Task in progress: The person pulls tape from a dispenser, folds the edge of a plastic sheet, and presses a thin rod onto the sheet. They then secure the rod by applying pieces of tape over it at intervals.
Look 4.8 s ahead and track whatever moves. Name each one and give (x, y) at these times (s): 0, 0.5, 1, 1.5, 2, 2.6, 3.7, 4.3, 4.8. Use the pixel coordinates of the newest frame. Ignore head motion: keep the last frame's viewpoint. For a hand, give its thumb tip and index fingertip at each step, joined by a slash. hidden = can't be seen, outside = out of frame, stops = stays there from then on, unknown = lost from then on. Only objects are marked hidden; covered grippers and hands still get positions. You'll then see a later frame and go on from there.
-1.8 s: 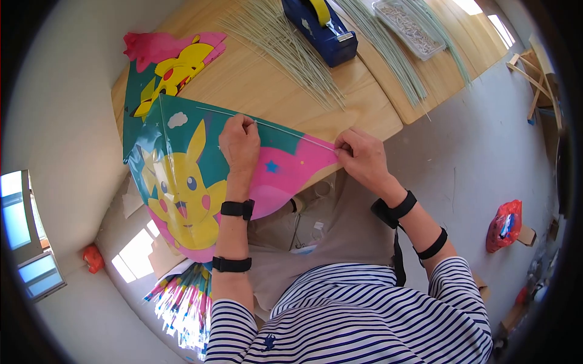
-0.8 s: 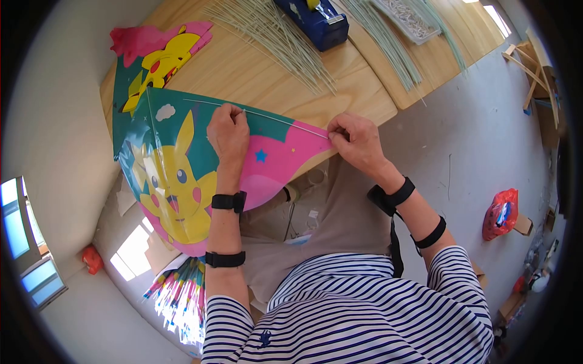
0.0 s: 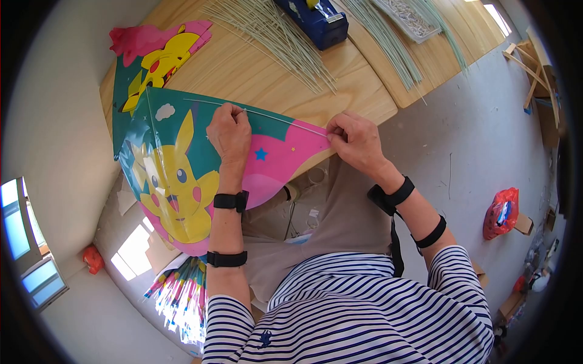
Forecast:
thin white rod with connector: hidden hidden hidden (262, 28) (250, 51) (226, 193) (263, 189) (240, 179) (238, 186)
left hand: (240, 112)/(238, 115) (240, 111)/(238, 115) (237, 115)/(233, 119) (243, 160)/(236, 165) (231, 154)/(229, 144) (236, 189)/(239, 182) (268, 183)/(268, 179) (283, 192)/(284, 185) (226, 179)/(228, 182)
right hand: (335, 134)/(335, 132) (335, 133)/(335, 130) (333, 127)/(338, 124) (290, 43)/(298, 50) (309, 85)/(304, 95) (368, 205)/(369, 203) unknown

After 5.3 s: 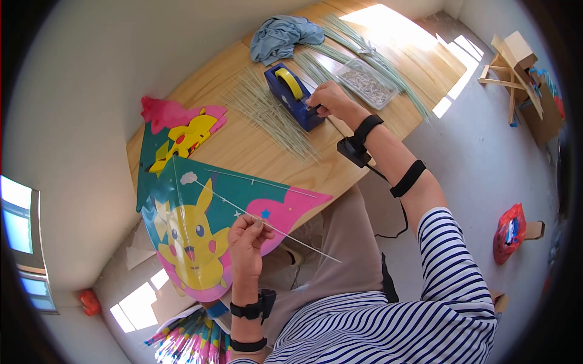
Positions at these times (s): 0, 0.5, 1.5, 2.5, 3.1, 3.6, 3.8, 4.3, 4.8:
thin white rod with connector: (264, 223) (313, 204) (372, 191) (258, 141) (264, 141) stops
long strip of clear tape: (308, 104) (353, 139) (383, 197) (368, 178) (363, 176) (363, 175) (364, 174) (357, 175) (361, 172)
left hand: (258, 221)/(259, 221) (306, 200)/(309, 201) (365, 183)/(366, 184) (251, 138)/(249, 142) (288, 78)/(289, 70) (296, 84)/(292, 72) (299, 87)/(295, 74) (300, 90)/(300, 80) (313, 109)/(314, 113)
right hand: (307, 100)/(312, 100) (390, 178)/(391, 180) (419, 250)/(420, 250) (418, 247)/(419, 245) (411, 237)/(412, 235) (412, 235)/(413, 234) (414, 237)/(414, 235) (403, 231)/(405, 229) (400, 231)/(402, 229)

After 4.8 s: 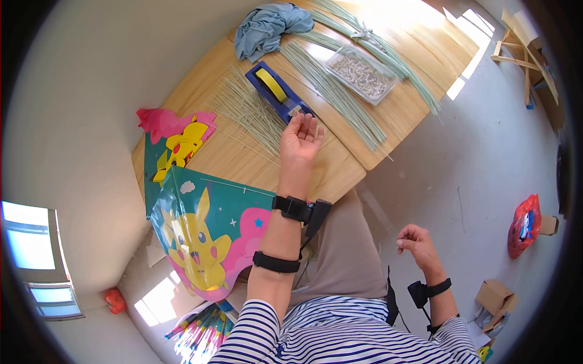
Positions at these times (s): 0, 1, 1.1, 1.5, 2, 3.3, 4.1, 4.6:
long strip of clear tape: (353, 180) (351, 182) (351, 181) (358, 186) (266, 243) (195, 208) (198, 204) (200, 204)
left hand: (297, 112)/(299, 116) (301, 115)/(300, 114) (301, 113)/(301, 114) (309, 119)/(302, 117) (157, 232)/(157, 229) (114, 211)/(114, 207) (119, 204)/(120, 198) (120, 205)/(121, 199)
right hand: (399, 242)/(401, 240) (394, 242)/(395, 240) (394, 241)/(395, 240) (404, 247)/(406, 244) (370, 248)/(371, 245) (291, 204)/(295, 204) stops

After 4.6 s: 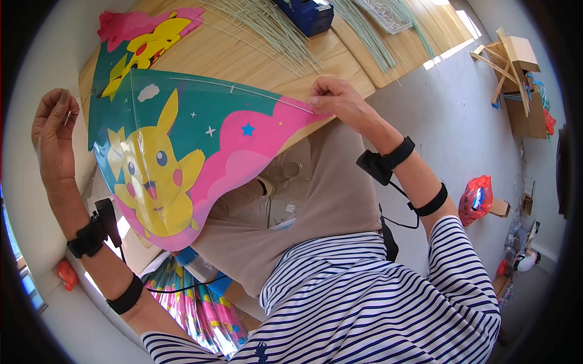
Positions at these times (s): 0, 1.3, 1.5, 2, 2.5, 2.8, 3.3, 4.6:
long strip of clear tape: (189, 84) (188, 85) (189, 86) (199, 81) (199, 81) (200, 81) (201, 83) (229, 81)
right hand: (311, 99)/(315, 101) (310, 100)/(312, 102) (311, 102)/(312, 101) (319, 101)/(321, 104) (316, 99)/(318, 102) (317, 100)/(318, 103) (324, 105)/(328, 108) (321, 110)/(328, 112)

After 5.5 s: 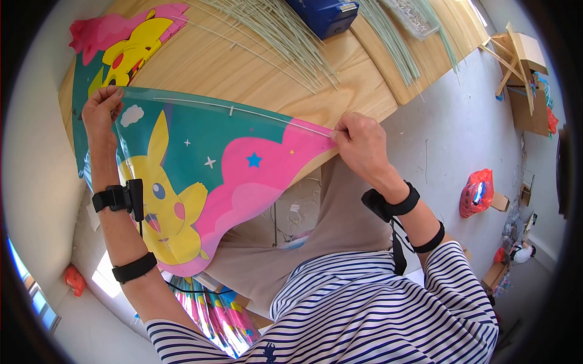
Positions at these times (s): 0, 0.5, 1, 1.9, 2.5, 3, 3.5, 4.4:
left hand: (119, 90)/(117, 88) (123, 90)/(120, 89) (137, 94)/(134, 94) (135, 91)/(133, 90) (135, 90)/(134, 89) (138, 92)/(136, 91) (142, 91)/(138, 93) (144, 94)/(140, 94)

